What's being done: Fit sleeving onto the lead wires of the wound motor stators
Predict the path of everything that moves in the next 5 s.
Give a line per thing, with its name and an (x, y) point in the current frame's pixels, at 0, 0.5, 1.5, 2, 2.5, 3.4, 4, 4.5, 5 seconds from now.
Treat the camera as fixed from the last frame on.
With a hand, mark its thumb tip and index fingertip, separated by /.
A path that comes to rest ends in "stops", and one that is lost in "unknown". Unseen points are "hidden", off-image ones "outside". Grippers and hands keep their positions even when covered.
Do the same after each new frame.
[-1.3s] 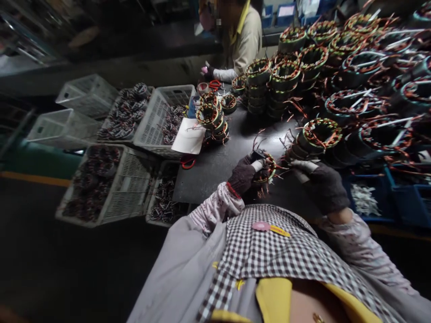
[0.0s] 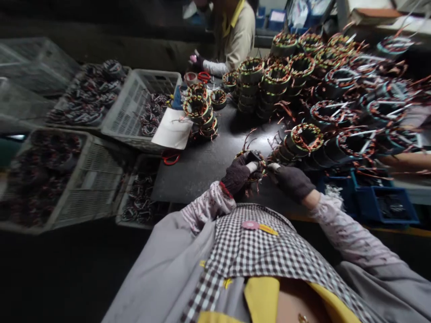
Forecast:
wound stator with red lead wires: (253, 166) (251, 170) (255, 170) (255, 168) (258, 170) (265, 170) (265, 172) (261, 168) (258, 169)
thin black sleeving: hidden hidden (268, 173) (262, 172) hidden hidden hidden (272, 181) (268, 171)
left hand: (266, 166)/(262, 161) (270, 168)/(263, 164) (268, 167)/(260, 161) (266, 166)/(258, 159) (267, 166)/(260, 160) (268, 170)/(259, 162) (279, 177)/(265, 169) (262, 166)/(255, 162) (264, 168)/(254, 165)
right hand: (273, 176)/(268, 171) (268, 159)/(262, 154) (262, 177)/(257, 178) (264, 180)/(263, 184) unknown

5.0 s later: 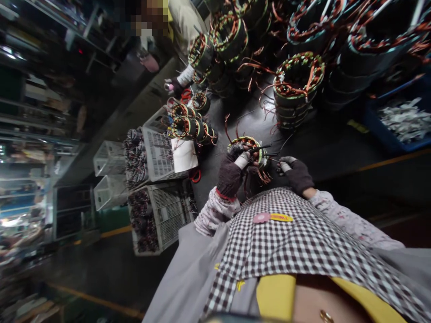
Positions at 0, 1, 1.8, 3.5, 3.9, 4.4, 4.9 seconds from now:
wound stator with red lead wires: (247, 153) (246, 153) (250, 153) (237, 149) stops
wound stator with red lead wires: (299, 76) (299, 76) (299, 76) (305, 110) (318, 99) (309, 109) (306, 109)
thin black sleeving: (263, 148) (264, 147) (273, 154) hidden hidden hidden hidden
left hand: (254, 149)/(246, 149) (259, 151)/(252, 151) (252, 142)/(245, 140) (326, 99)/(309, 96) (364, 90)/(334, 88) (327, 88)/(307, 89) (327, 98)/(317, 93)
right hand: (278, 161)/(278, 161) (274, 160)/(277, 155) (279, 157)/(278, 157) (313, 136)/(312, 136) (361, 83)/(346, 86) (362, 110)/(355, 109) (336, 102)/(328, 104)

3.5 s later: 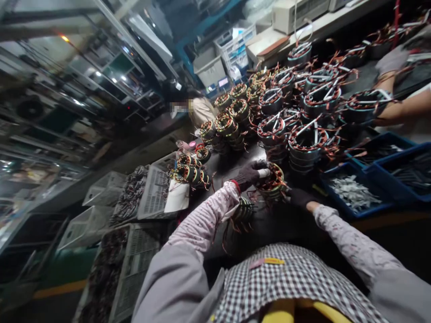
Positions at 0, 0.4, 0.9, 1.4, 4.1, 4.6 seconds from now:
left hand: (276, 174)/(270, 169) (288, 175)/(279, 169) (274, 169)/(266, 166) (277, 174)/(273, 169) (260, 175)/(259, 164) (260, 175)/(260, 166)
right hand: (286, 195)/(285, 194) (283, 173)/(283, 170) (298, 184)/(299, 182) (284, 176)/(284, 175) unknown

